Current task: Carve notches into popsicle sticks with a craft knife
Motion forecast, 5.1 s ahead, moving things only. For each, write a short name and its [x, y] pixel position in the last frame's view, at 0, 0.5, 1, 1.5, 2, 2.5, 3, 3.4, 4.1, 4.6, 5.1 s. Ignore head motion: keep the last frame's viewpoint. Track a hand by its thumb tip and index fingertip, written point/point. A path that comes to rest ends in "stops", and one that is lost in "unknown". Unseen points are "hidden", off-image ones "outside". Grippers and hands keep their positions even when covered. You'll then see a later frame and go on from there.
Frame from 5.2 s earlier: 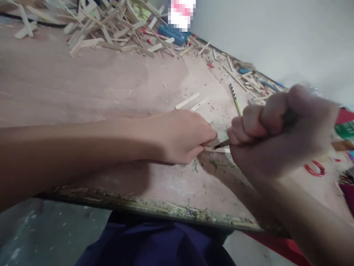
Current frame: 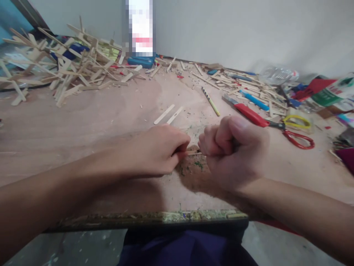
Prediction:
craft knife: [197, 151] [201, 146] [205, 145] [206, 146] [208, 139] [206, 139] [205, 143] [203, 144] [201, 145] [200, 149] [200, 145]
wooden popsicle stick: [191, 153] [195, 152] [199, 149] stops
left hand: [177, 151]/[173, 157] [179, 152]/[176, 158] [186, 148]/[182, 154] [180, 149]/[180, 155] [187, 149]/[181, 154] [186, 149]/[180, 153] [184, 149]/[182, 152] stops
right hand: [220, 102]/[235, 136] [219, 106]/[235, 144] [228, 97]/[244, 132] [225, 102]/[238, 140] [227, 87]/[245, 126] [224, 88]/[246, 123] [225, 108]/[248, 133] [223, 103]/[248, 129] [220, 114]/[246, 135] [217, 115]/[242, 135] [221, 104]/[239, 138]

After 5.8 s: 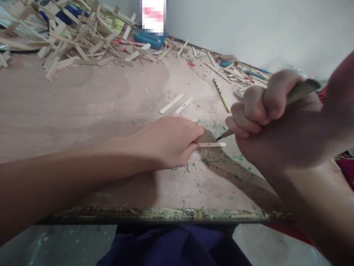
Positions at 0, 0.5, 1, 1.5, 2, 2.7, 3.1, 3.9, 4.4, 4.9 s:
craft knife: [227, 134] [223, 128] [222, 138] [223, 134] [221, 136] [218, 140] [217, 137] [214, 143] [222, 138] [217, 142]

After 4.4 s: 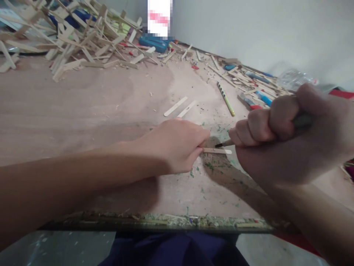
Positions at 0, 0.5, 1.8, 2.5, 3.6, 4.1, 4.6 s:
craft knife: [228, 143] [223, 147] [221, 153] [223, 146] hidden hidden [242, 182]
wooden popsicle stick: [214, 151] [213, 151] [207, 151] [210, 148] [223, 175] [224, 176] [222, 174]
left hand: [194, 148]/[190, 152] [190, 149]/[190, 151] [190, 147]/[190, 153] [191, 148]/[191, 153] [194, 155]/[206, 163] [191, 166]/[198, 176] [197, 171]/[191, 182]
right hand: [270, 95]/[291, 137] [260, 99]/[294, 137] [269, 126]/[245, 141] [298, 92]/[277, 146] unknown

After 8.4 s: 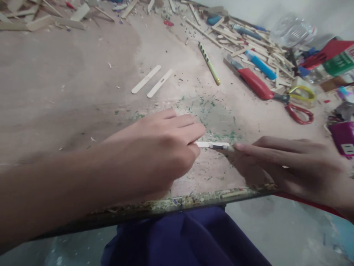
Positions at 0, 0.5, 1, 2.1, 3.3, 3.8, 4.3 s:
craft knife: [228, 149] [229, 146] [225, 147] [223, 153] [220, 145] [217, 145] [214, 145]
wooden popsicle stick: [209, 145] [208, 144] [208, 139] [206, 145] stops
left hand: [170, 157]/[176, 166] [173, 155]/[177, 164] [167, 156]/[179, 163] [175, 139]/[184, 151] [179, 146]/[184, 151] [182, 145]/[173, 157] [181, 148]/[176, 159]
right hand: [259, 156]/[232, 148] [258, 154]/[234, 151] [251, 156]/[229, 146] [250, 160]/[226, 154] [251, 153]/[223, 152] unknown

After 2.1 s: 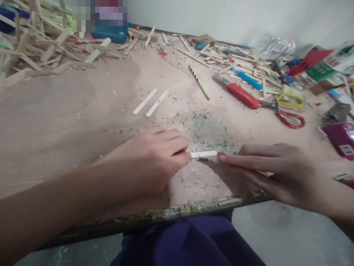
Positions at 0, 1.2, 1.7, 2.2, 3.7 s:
craft knife: [215, 161] [208, 155] [206, 155] [204, 154] [237, 164]
wooden popsicle stick: [200, 154] [198, 154] [196, 153] [198, 154] [186, 176]
left hand: [171, 151]/[181, 161] [176, 156]/[181, 161] [179, 155]/[171, 168] [178, 159]/[174, 169] [174, 172]/[207, 167]
right hand: [238, 167]/[217, 162] [232, 161]/[211, 161] unknown

